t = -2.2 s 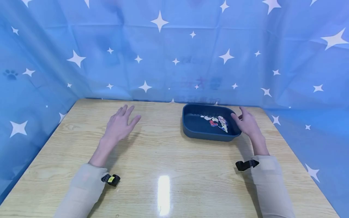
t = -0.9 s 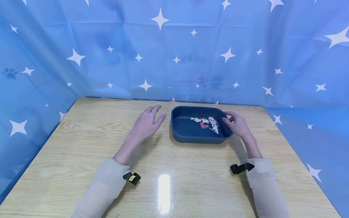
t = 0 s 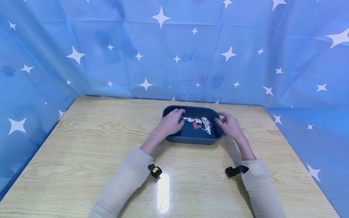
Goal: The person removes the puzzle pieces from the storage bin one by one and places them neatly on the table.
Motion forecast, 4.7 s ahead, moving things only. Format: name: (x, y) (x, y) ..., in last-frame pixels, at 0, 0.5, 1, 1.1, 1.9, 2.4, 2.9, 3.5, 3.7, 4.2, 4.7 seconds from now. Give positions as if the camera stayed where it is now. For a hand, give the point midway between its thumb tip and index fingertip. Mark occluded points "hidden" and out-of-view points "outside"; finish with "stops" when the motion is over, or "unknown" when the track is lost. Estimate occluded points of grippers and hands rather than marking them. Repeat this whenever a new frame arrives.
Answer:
tiny pale pink puzzle piece: (185, 118) (185, 118) (186, 121) hidden hidden hidden (189, 118) (183, 113) (177, 110) (158, 108) (154, 114)
left hand: (189, 116) (191, 117) (189, 121) (189, 122) (191, 125) (192, 121) (194, 118) (188, 112) (181, 109) (163, 109) (158, 114)

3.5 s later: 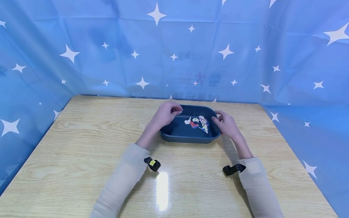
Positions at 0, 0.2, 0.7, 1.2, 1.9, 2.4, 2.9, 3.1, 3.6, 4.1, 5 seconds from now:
tiny pale pink puzzle piece: (181, 112) (174, 109) (155, 108) (151, 113) (149, 116) hidden hidden hidden (151, 117) stops
left hand: (185, 111) (179, 108) (160, 108) (155, 113) (153, 114) (161, 108) (175, 108) (181, 110) (193, 115) (194, 118) (195, 121)

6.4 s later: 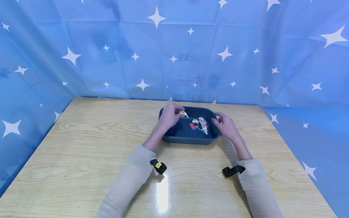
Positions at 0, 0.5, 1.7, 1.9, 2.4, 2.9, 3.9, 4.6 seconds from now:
long white and yellow puzzle piece: (184, 113) (169, 107) (143, 117) stops
left hand: (189, 112) (174, 107) (147, 116) (148, 117) (148, 116) (149, 112) (180, 111) (196, 118)

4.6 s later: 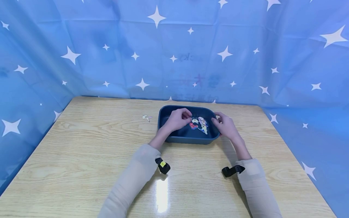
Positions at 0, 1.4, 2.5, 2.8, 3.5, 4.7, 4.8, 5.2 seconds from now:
red and purple puzzle piece: (194, 126) (192, 129) (193, 117) (189, 111) (164, 104) (137, 116) stops
left hand: (196, 118) (197, 129) (196, 117) (191, 113) (165, 106) (137, 117) stops

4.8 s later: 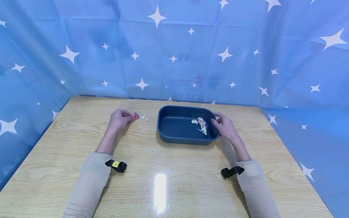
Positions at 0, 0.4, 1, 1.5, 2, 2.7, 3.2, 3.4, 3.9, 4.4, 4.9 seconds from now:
left hand: (137, 118) (137, 117) (142, 112) (161, 112) (178, 114) (194, 116) (201, 116) (202, 117) (201, 121) (201, 122) (200, 125)

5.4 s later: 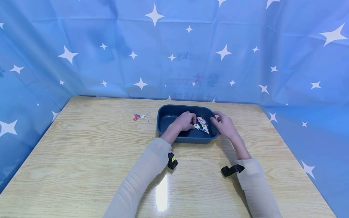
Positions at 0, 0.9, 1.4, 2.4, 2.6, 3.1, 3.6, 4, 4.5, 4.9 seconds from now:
small cream white puzzle piece: (196, 126) (197, 118) (183, 112) (147, 108) (140, 108) (126, 109) (121, 113) (126, 115) (129, 116) (129, 117)
left hand: (199, 126) (201, 117) (187, 112) (149, 108) (142, 108) (128, 109) (123, 113) (127, 115) (129, 115) (132, 113)

